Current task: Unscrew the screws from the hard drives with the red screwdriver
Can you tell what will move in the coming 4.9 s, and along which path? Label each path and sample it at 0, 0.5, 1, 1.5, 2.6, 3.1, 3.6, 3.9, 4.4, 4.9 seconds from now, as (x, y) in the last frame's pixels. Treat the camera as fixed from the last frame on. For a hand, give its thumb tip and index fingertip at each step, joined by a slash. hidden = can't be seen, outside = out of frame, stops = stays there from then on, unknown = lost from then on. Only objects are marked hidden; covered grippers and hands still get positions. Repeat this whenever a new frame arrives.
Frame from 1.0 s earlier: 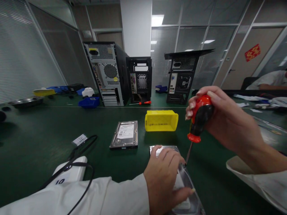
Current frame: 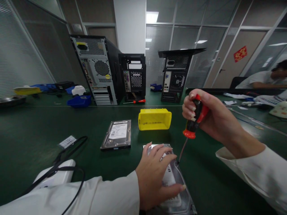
red and black screwdriver: (191, 130) (194, 134) (190, 133) (190, 132) (190, 131) (189, 128) (192, 129) (196, 129) (197, 131) (197, 132)
right hand: (199, 93)/(191, 99) (197, 107)/(199, 103) (195, 103)/(191, 103) (195, 102)/(188, 102) (192, 102)/(188, 102) (195, 95)/(188, 98) (198, 95)/(188, 97) (207, 92)/(194, 97) (204, 93)/(195, 100) (214, 90)/(191, 98)

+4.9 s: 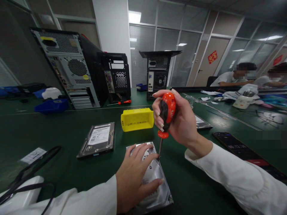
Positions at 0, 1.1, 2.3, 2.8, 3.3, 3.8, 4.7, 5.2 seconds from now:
right hand: (176, 90)/(157, 98) (164, 101)/(164, 102) (175, 88)/(160, 100) (177, 89)/(160, 97) (166, 94)/(160, 101) (171, 92)/(157, 100) (164, 97)/(165, 106) (174, 90)/(154, 99)

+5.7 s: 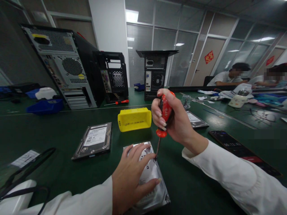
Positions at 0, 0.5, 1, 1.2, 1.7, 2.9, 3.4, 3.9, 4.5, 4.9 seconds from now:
red and black screwdriver: (162, 128) (163, 130) (161, 128) (160, 130) (159, 130) (159, 130) (152, 130) (158, 127) (177, 118) (175, 133)
left hand: (159, 180)/(157, 157) (159, 181)/(157, 157) (160, 181)/(157, 158) (160, 180)/(157, 157) (160, 180)/(157, 157) (160, 181)/(157, 157) (160, 180)/(158, 158) (160, 181)/(157, 158) (136, 137)/(139, 134) (119, 119)/(117, 118)
right hand: (168, 91)/(161, 99) (171, 89)/(162, 104) (171, 86)/(156, 103) (167, 91)/(158, 105) (167, 89)/(151, 106) (157, 99)/(152, 107) (153, 105)/(144, 101) (152, 100)/(152, 96) (168, 97)/(167, 98) (160, 118)/(161, 117)

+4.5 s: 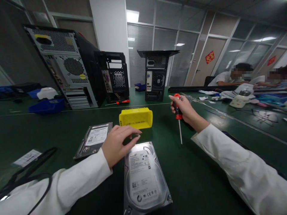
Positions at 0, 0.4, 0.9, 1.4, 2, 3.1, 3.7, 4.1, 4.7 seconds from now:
red and black screwdriver: (179, 118) (176, 133) (176, 136) (175, 132) stops
silver hard drive with white label: (145, 174) (145, 174) (145, 174) (145, 174) (145, 174) (142, 171) (141, 149) (153, 155) (157, 174)
left hand: (137, 137)/(141, 134) (121, 119)/(118, 118) (121, 122)/(119, 120) (122, 122)/(118, 120) (123, 125)/(121, 123) unknown
right hand: (170, 97)/(169, 98) (161, 118)/(162, 117) (162, 122)/(163, 119) (149, 118)/(150, 117) (148, 124)/(148, 119) (129, 150)/(122, 151) (146, 139)/(145, 134) (166, 140)/(170, 145) outside/(180, 186)

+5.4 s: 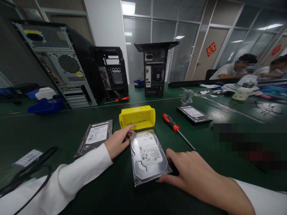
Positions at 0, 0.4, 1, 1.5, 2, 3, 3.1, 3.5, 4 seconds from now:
left hand: (128, 139)/(136, 127) (129, 136)/(135, 126) (125, 128)/(126, 128) (124, 130)/(125, 128) (125, 130)/(126, 130) (126, 132)/(127, 131) (126, 132)/(127, 131) (128, 131)/(129, 131) (133, 123)/(136, 123)
right hand: (161, 177)/(167, 164) (168, 138)/(174, 141) (147, 126)/(147, 121) unknown

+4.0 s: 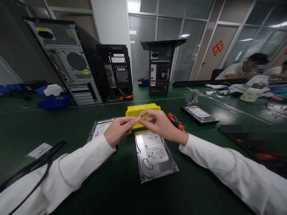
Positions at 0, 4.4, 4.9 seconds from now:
left hand: (141, 120)/(143, 121) (147, 192)/(133, 159) (142, 192)/(135, 156)

